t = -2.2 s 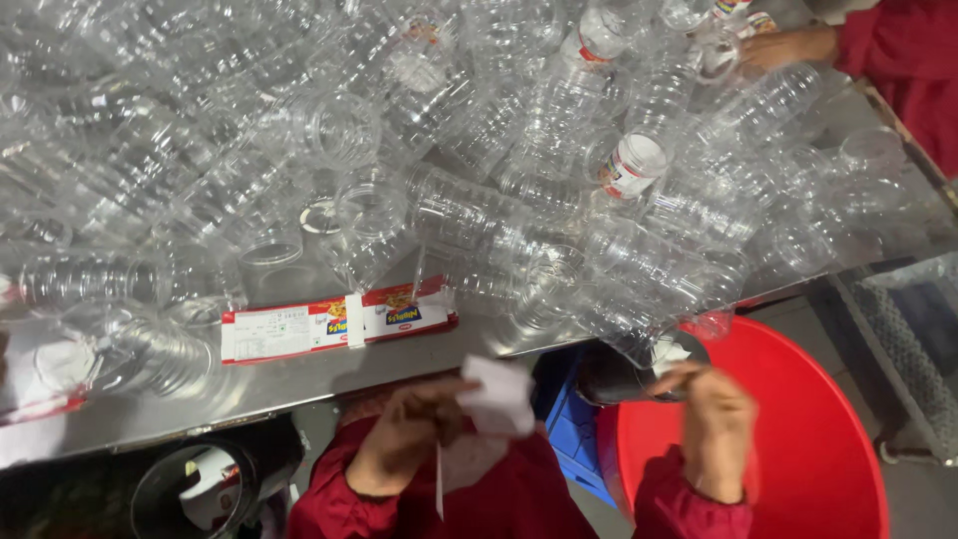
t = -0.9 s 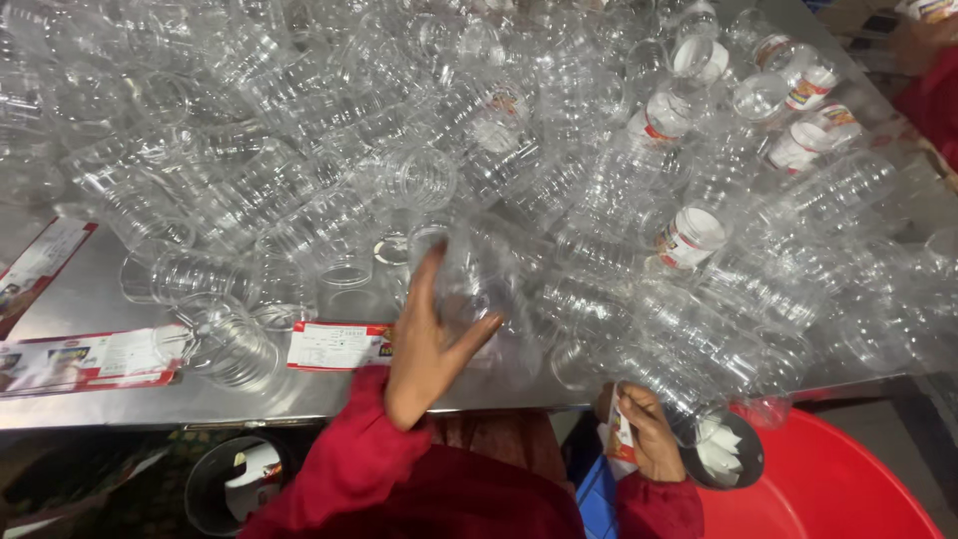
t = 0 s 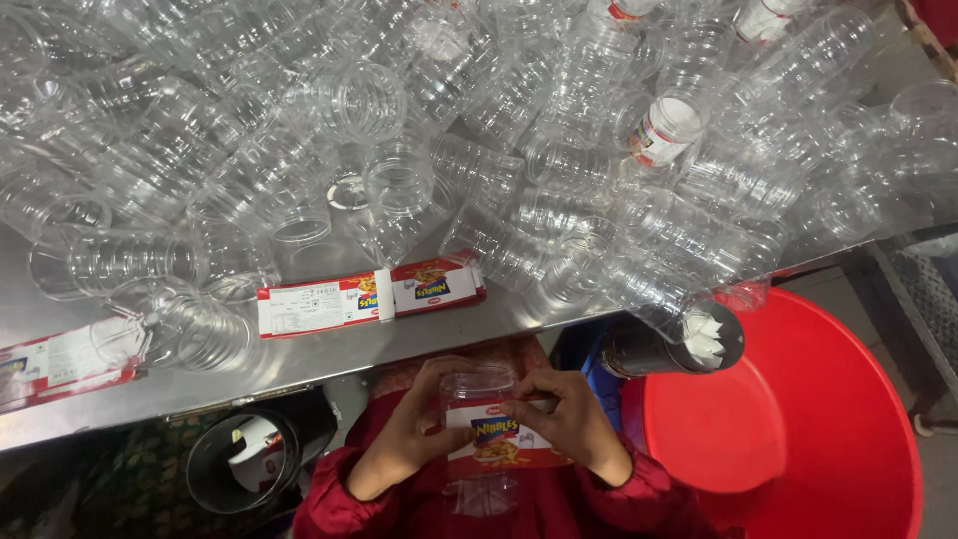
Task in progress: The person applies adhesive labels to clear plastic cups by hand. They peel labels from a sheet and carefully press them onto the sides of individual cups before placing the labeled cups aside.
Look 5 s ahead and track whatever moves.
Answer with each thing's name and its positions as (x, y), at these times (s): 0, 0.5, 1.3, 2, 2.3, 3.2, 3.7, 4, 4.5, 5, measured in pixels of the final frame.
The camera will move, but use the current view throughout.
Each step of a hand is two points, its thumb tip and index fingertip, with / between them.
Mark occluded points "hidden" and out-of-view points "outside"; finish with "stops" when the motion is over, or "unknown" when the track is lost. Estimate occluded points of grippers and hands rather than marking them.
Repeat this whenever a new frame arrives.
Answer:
clear plastic jar: (481, 437) (476, 442) (471, 426) (453, 360) (464, 370) (499, 350) (850, 148) outside outside hidden
red and white Nibbles label: (501, 434) (492, 440) (467, 398) (454, 390) (464, 366) (490, 354) (856, 141) outside outside hidden
left hand: (469, 439)/(471, 366) (465, 438)/(468, 369) (438, 386)/(435, 391) (408, 368)/(421, 372) (429, 388)/(442, 382) (429, 383)/(414, 367) (437, 351)/(418, 318) (459, 351)/(433, 311) (574, 316)/(614, 293) (531, 286)/(568, 255)
right hand: (506, 409)/(519, 406) (496, 413)/(512, 404) (535, 432)/(494, 379) (486, 468)/(485, 409) (508, 387)/(499, 370) (543, 357)/(550, 287) (869, 195)/(843, 176) (914, 49)/(921, 38) (657, 315)/(749, 268) (624, 271)/(697, 214)

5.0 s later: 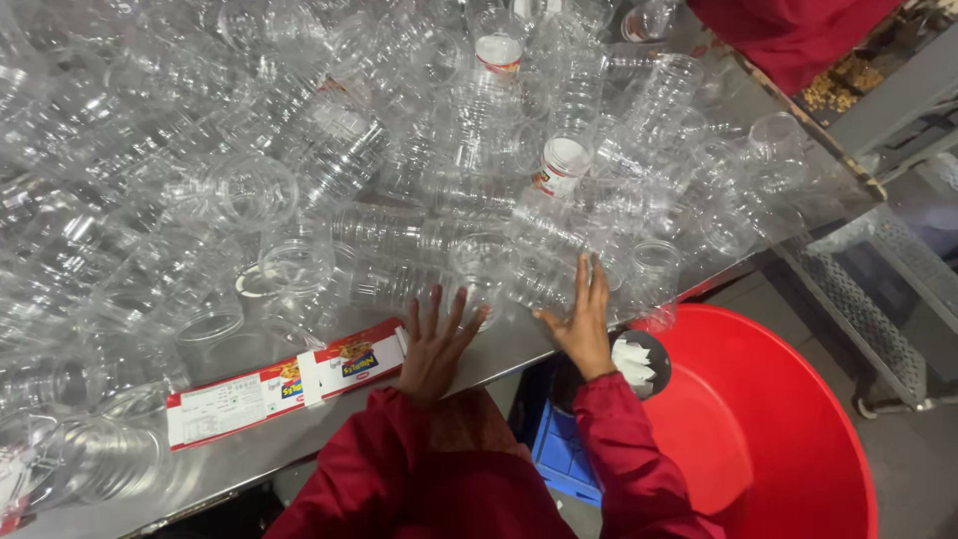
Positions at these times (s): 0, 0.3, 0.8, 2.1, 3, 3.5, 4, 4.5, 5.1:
red and white Nibbles label: hidden (276, 387) (277, 388) (275, 389) (284, 386) (351, 361) (373, 429) (339, 423) (325, 430)
left hand: (452, 343)/(479, 308) (409, 362)/(391, 334) (380, 361)/(372, 365) (347, 365)/(309, 343) (370, 362)/(334, 325) (401, 359)/(389, 325) (356, 453)/(351, 379) (375, 434)/(375, 421) (391, 442)/(385, 423)
right hand: (537, 314)/(585, 255) (540, 305)/(582, 250) (502, 352)/(507, 325) (427, 375)/(424, 366) (386, 382)/(377, 349) (389, 370)/(384, 358) (415, 386)/(402, 356) (389, 409)/(378, 391) (386, 419)/(385, 412)

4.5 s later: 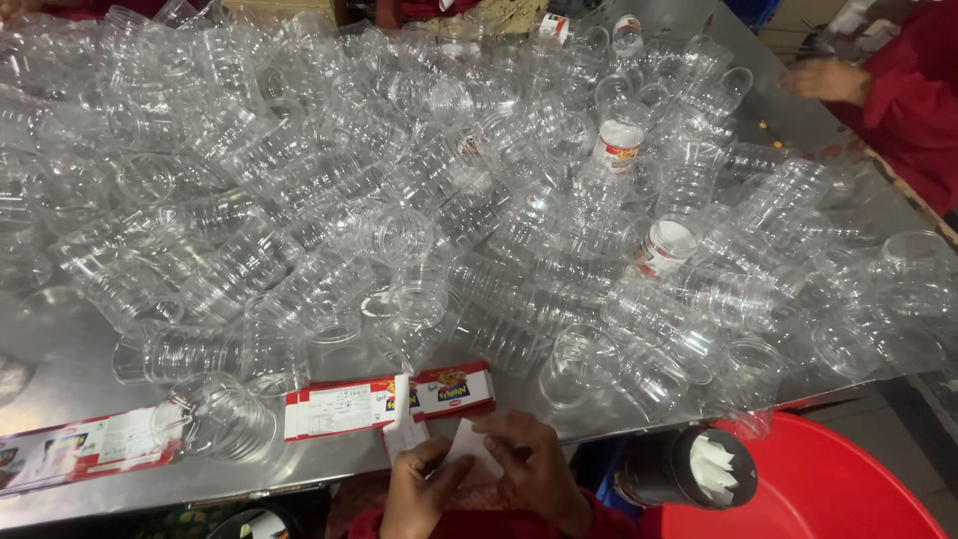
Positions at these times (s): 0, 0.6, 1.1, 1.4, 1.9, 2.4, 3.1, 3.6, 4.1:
red and white Nibbles label: (446, 446) (433, 450) (466, 450) (448, 418) (471, 424) (461, 414) (468, 420) (476, 432) (484, 436)
white backing paper scrap: hidden hidden (536, 407) hidden hidden hidden (500, 439) (705, 444) (709, 443)
left hand: (468, 465)/(469, 453) (479, 477)/(476, 457) (471, 463)/(458, 450) (433, 431)/(412, 396) (469, 463)/(458, 396) (473, 463)/(450, 404) (484, 478)/(460, 414) (458, 469)/(454, 407) (456, 473)/(465, 414)
right hand: (486, 444)/(479, 425) (484, 452)/(484, 446) (559, 397)/(548, 397) (491, 459)/(481, 419) (481, 466)/(495, 430) (479, 468)/(479, 457) (508, 447)/(508, 455) (711, 428)/(708, 423) (707, 444)/(717, 436)

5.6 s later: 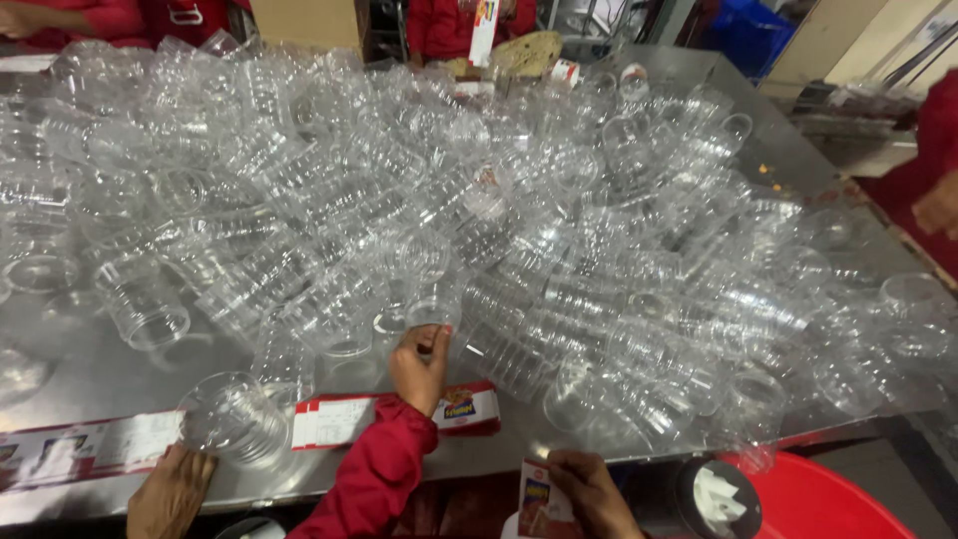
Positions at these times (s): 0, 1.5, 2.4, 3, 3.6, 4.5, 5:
clear plastic jar: (431, 299) (485, 535) outside outside (474, 513) (453, 441) (449, 445)
red and white Nibbles label: (545, 502) (530, 531) (496, 528) (491, 531) (461, 489) (452, 435) (456, 442)
left hand: (443, 333)/(432, 326) (450, 502)/(475, 464) outside/(477, 480) outside/(474, 486) (435, 489)/(435, 497) (433, 468)/(437, 477) (441, 473)/(443, 478)
right hand: (550, 473)/(542, 479) (537, 518)/(544, 530) (507, 519)/(516, 516) (505, 519)/(518, 514) (529, 535)/(506, 485) (498, 475)/(491, 458) (489, 459)/(489, 445)

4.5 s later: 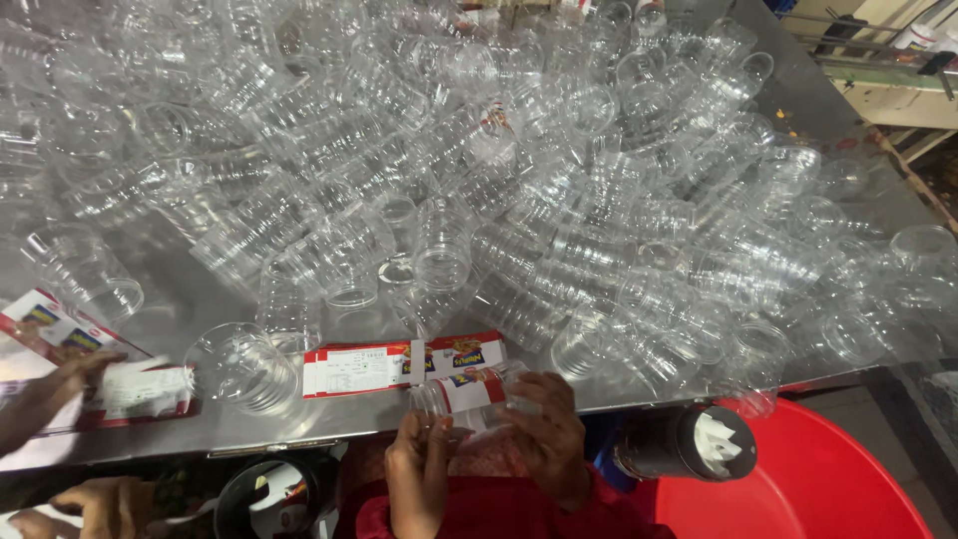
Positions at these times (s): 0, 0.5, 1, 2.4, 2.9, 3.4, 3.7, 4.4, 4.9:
clear plastic jar: (472, 400) (467, 405) (503, 392) (651, 105) stops
red and white Nibbles label: (473, 395) (476, 404) (488, 394) (654, 116) stops
red and white Nibbles label: hidden hidden hidden (424, 360) (631, 306) (498, 409) (479, 426) (488, 423) (407, 400)
white backing paper scrap: hidden hidden hidden hidden hidden hidden hidden (540, 374) (508, 408)
left hand: (441, 420)/(446, 428) (450, 425)/(451, 429) (430, 423)/(422, 413) (442, 388)/(442, 353) (441, 377)/(417, 334) (472, 424)/(469, 376) (478, 436)/(470, 432) (472, 431)/(464, 414) (361, 411)/(339, 376)
right hand: (507, 427)/(502, 410) (497, 411)/(498, 397) (548, 391)/(533, 353) (487, 375)/(486, 368) (630, 288)/(626, 286) (496, 409)/(488, 397) (487, 413)/(484, 398) (568, 367)/(558, 368) (498, 426)/(494, 399)

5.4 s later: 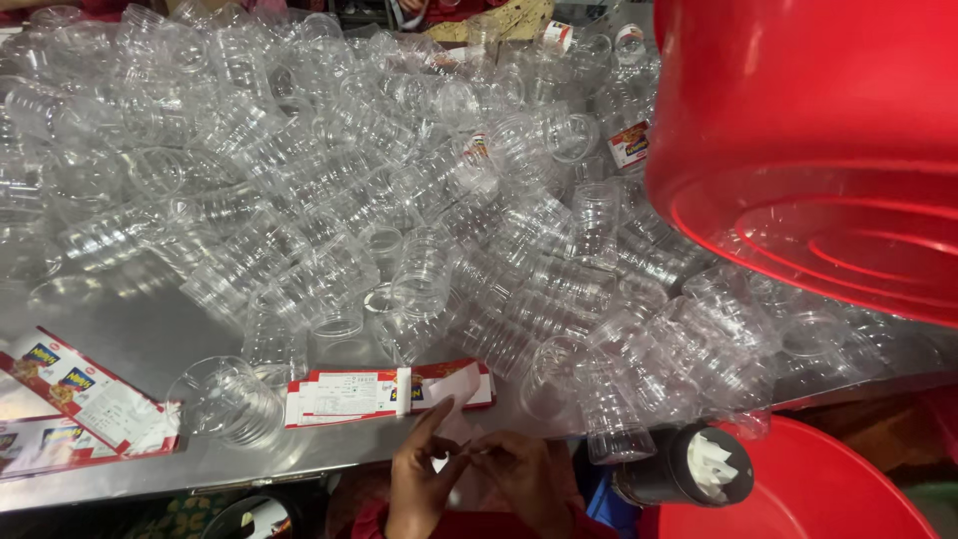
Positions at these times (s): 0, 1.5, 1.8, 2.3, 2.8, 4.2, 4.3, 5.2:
red and white Nibbles label: (457, 412) (466, 429) (456, 427) (473, 447) (476, 452) (505, 509) (536, 503) (565, 462)
clear plastic jar: (424, 273) (424, 273) (424, 273) (424, 273) (424, 273) (424, 273) (424, 273) (418, 452)
white backing paper scrap: hidden hidden (768, 462) (738, 453) hidden hidden hidden hidden
left hand: (467, 459)/(447, 401) (457, 470)/(442, 414) (442, 468)/(432, 413) (436, 468)/(441, 417) (431, 468)/(445, 417) (462, 481)/(482, 466) (442, 405)/(444, 381) (352, 417)/(356, 433)
right hand: (473, 459)/(478, 449) (602, 416)/(594, 420) (772, 457)/(760, 457) (710, 443)/(712, 443) (623, 444)/(680, 413) (538, 500)/(529, 499) (549, 476)/(544, 478) (571, 436)/(567, 439)

